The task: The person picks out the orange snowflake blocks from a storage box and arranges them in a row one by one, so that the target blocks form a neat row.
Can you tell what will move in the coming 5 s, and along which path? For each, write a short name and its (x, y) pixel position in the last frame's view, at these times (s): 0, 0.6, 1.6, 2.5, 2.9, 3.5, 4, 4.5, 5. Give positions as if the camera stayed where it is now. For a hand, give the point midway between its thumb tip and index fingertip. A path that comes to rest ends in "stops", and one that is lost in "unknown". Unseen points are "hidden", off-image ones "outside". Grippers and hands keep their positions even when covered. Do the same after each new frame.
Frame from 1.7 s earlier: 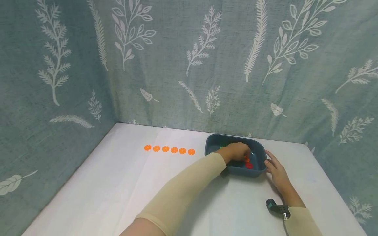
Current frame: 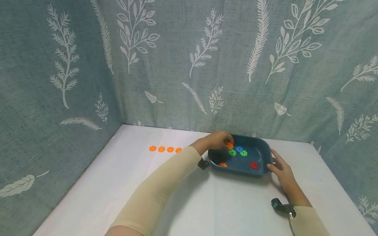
orange snowflake block: (230, 146) (216, 139) (170, 139) (152, 145) (146, 145) stops
left hand: (227, 147) (213, 139) (167, 140) (149, 145) (142, 146) (140, 146) (140, 146) (153, 137) (200, 140)

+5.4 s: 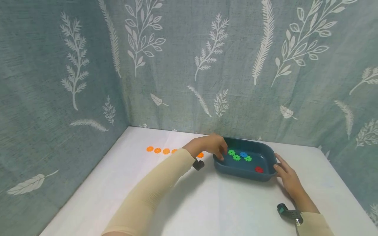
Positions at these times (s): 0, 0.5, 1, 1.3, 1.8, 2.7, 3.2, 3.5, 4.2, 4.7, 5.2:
orange snowflake block: hidden hidden (235, 164) (236, 162) (238, 163) (241, 168) (239, 166) (238, 167) (237, 157) (223, 153) (199, 149)
left hand: (219, 157) (219, 163) (229, 162) (231, 161) (233, 162) (236, 166) (234, 165) (233, 166) (233, 158) (218, 156) (195, 151)

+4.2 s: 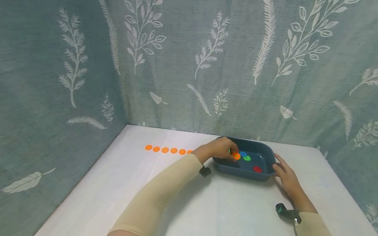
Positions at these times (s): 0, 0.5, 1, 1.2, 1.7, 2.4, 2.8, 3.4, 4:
orange snowflake block: (237, 156) (223, 153) (199, 148) (189, 146) (174, 146) (153, 144) (144, 144) (140, 145) (140, 145)
left hand: (232, 157) (218, 155) (194, 150) (186, 148) (169, 148) (150, 146) (141, 146) (136, 146) (137, 146)

